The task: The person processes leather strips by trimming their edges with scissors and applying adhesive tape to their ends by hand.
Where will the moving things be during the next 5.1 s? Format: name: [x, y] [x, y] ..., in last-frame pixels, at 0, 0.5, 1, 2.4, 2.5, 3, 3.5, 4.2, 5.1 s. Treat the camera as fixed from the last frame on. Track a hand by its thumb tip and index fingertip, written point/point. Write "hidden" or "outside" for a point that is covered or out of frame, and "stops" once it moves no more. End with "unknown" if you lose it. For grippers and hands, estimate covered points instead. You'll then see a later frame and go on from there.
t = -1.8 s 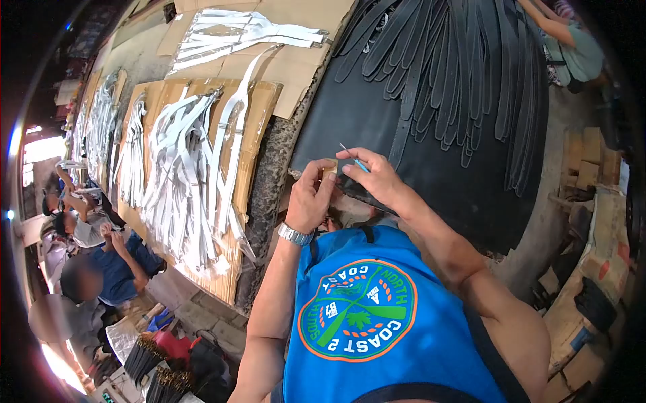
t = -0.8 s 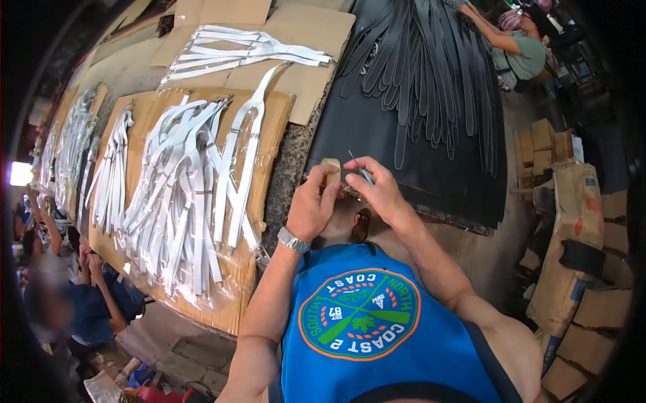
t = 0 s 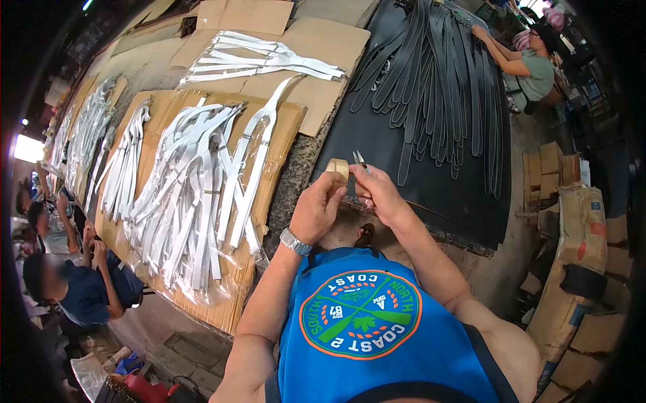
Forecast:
roll of adhesive tape: [337, 171] [345, 147] [358, 131] [365, 143] stops
light blue thread snips: [360, 162] [369, 136] [378, 126] [377, 144] stops
left hand: [342, 191]/[340, 182] [332, 191]/[330, 175] [336, 179]/[320, 168] [350, 227]/[347, 213] [361, 238]/[361, 224] [356, 223]/[354, 224] [327, 223]/[331, 226] [254, 275]/[256, 270] [249, 251]/[248, 246]
right hand: [354, 174]/[348, 176] [353, 143]/[357, 147] [362, 132]/[364, 137] [378, 210]/[371, 186] [376, 202]/[367, 182] [367, 197]/[360, 177] [333, 226]/[333, 221] [288, 207]/[289, 196] [354, 234]/[355, 232]

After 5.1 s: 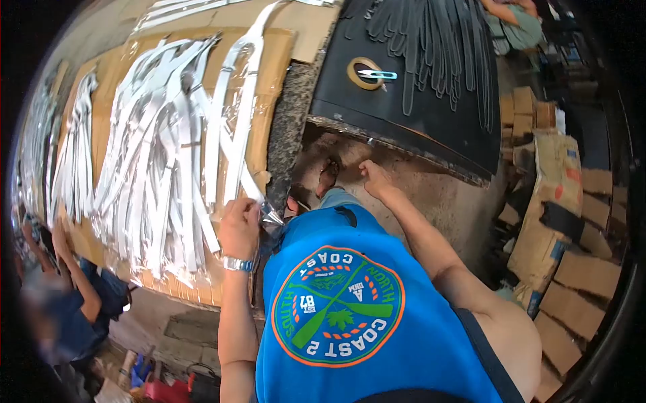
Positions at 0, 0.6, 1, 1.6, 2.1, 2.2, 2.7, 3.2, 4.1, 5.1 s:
left hand: [255, 208]/[251, 203] [245, 202]/[240, 200] [243, 195]/[240, 191] [236, 196]/[232, 191] [237, 193]/[234, 188] [238, 192]/[236, 189] [237, 185]/[236, 180] [239, 200]/[243, 184] [243, 207]/[247, 195] [237, 219]/[228, 195]
right hand: [361, 171]/[360, 168] [357, 141]/[354, 145] [371, 143]/[369, 147] [370, 141]/[368, 146] [375, 146]/[370, 151] [375, 143]/[370, 147] [344, 162]/[345, 168] [254, 193]/[265, 188] [265, 205]/[274, 197] [243, 206]/[234, 188]

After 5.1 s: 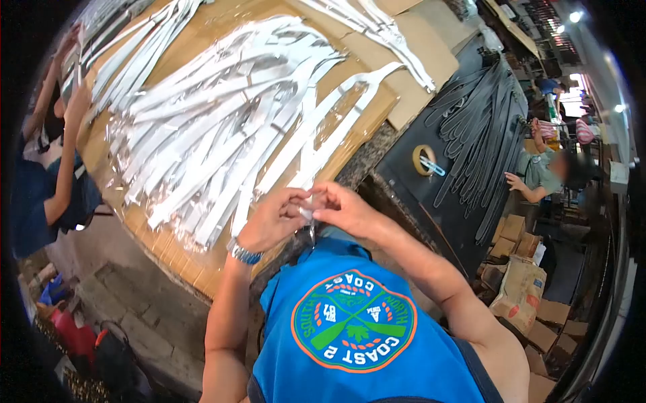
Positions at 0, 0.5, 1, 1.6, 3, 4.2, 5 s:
white suspenders in plastic sleeve: [342, 109] [333, 116] [322, 126] [325, 124] [326, 129] stops
left hand: [305, 221]/[307, 197] [280, 231]/[279, 210] [265, 224]/[261, 215] [268, 223]/[261, 223] [276, 230]/[269, 230] [277, 230]/[268, 228] [279, 237]/[272, 234]
right hand: [314, 214]/[310, 194] [313, 211]/[303, 184] [302, 188]/[300, 172] [295, 189]/[294, 169] [307, 200]/[312, 166] [306, 191]/[325, 148] [310, 185]/[328, 152]

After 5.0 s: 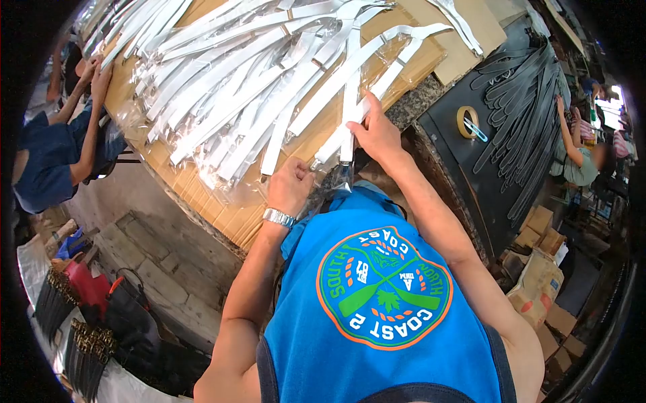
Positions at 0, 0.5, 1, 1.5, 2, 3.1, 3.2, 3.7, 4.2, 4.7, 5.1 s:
white suspenders in plastic sleeve: [373, 69] [377, 68] [378, 67] [375, 65] [382, 59] [395, 59] [395, 60] [397, 59] [390, 56] [380, 60] [377, 62]
left hand: [312, 175]/[305, 172] [311, 173]/[300, 170] [291, 144]/[282, 134] [287, 144]/[282, 142] [282, 145]/[276, 143] [320, 132]/[312, 127] [320, 130]/[313, 126] [323, 122]/[320, 116] [319, 119]/[316, 120] [318, 120]/[315, 111] [321, 125]/[317, 114]
right hand: [350, 124]/[372, 93] [348, 133]/[363, 97] [336, 115]/[340, 99] [325, 113]/[323, 96] [324, 111]/[327, 101] [438, 164]/[434, 165] [437, 165]/[435, 166] [439, 166]/[436, 167] [351, 123]/[351, 124] [339, 118]/[340, 118] [342, 126]/[345, 124]

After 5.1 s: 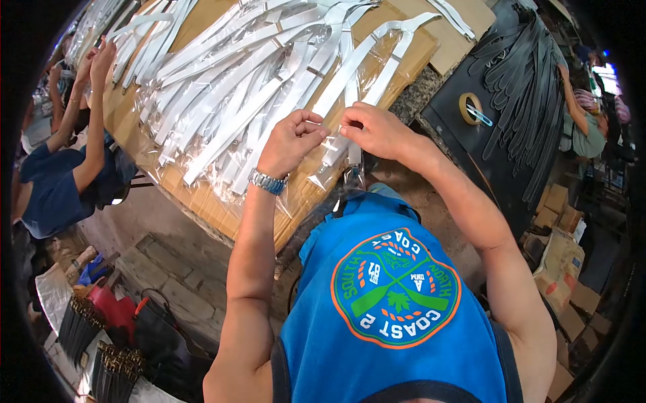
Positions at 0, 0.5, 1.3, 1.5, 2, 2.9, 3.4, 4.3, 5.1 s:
white suspenders in plastic sleeve: [370, 62] [371, 66] [367, 65] [369, 65] [369, 63] [367, 63] [371, 63] [384, 56] outside
left hand: [324, 132]/[319, 122] [331, 140]/[327, 125] [306, 122]/[302, 116] [289, 140]/[284, 134] [292, 152]/[281, 147] [293, 156]/[284, 153] [293, 156]/[284, 154] [335, 132]/[326, 121] [403, 168]/[399, 159]
right hand: [345, 131]/[348, 129] [340, 139]/[344, 137] [334, 124]/[329, 106] [327, 113]/[324, 96] [324, 112]/[321, 92] [321, 114]/[322, 87] [321, 106]/[324, 88] [427, 28]/[419, 15] unknown

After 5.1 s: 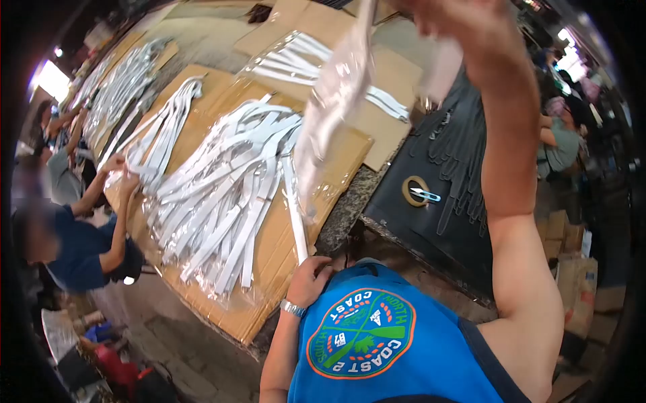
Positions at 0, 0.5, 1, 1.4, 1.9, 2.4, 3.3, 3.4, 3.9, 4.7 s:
white suspenders in plastic sleeve: [335, 96] [309, 2] outside [329, 52] [340, 65] [321, 70] stops
white suspenders in plastic sleeve: [294, 207] [294, 207] [294, 207] [294, 207] [294, 207] [294, 207] [284, 191] [285, 194] [266, 190] [259, 186]

